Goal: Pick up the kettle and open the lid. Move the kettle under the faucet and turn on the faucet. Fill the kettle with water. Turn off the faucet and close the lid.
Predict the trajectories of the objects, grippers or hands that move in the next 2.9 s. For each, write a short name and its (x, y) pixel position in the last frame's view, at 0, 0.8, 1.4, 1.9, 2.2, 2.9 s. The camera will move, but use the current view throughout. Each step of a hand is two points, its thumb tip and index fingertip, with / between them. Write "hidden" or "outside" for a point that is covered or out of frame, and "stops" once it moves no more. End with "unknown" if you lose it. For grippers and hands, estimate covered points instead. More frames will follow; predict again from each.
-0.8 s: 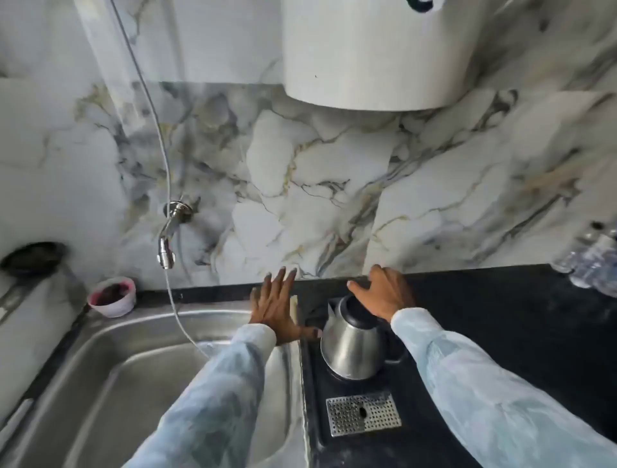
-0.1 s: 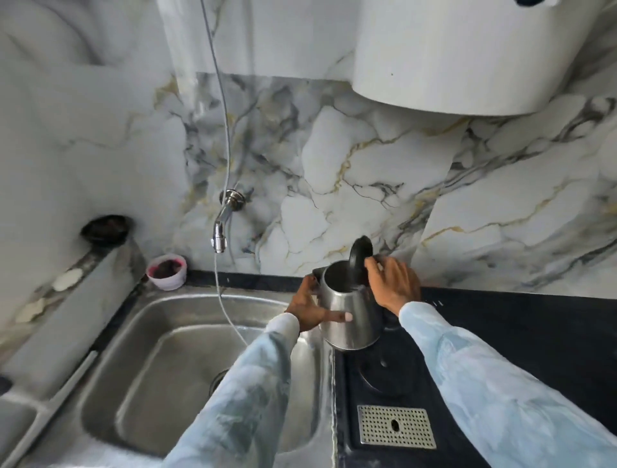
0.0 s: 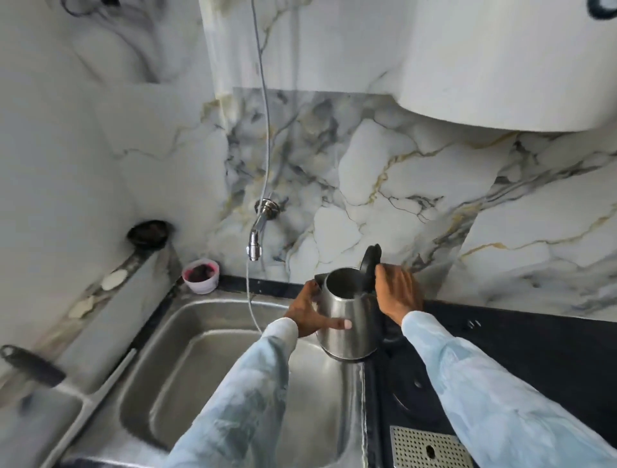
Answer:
steel electric kettle with black lid: (349, 316) (253, 299) (249, 292) (247, 295) (244, 297) (265, 309)
left hand: (350, 328)/(327, 287) (255, 253)/(240, 266) (247, 298)/(236, 275) (245, 259)/(245, 252) (253, 253)/(247, 255) (258, 278)/(262, 287)
right hand: (380, 266)/(379, 289) (287, 261)/(282, 277) (282, 251)/(276, 271) (285, 258)/(278, 277) (281, 257)/(276, 279) (290, 262)/(294, 294)

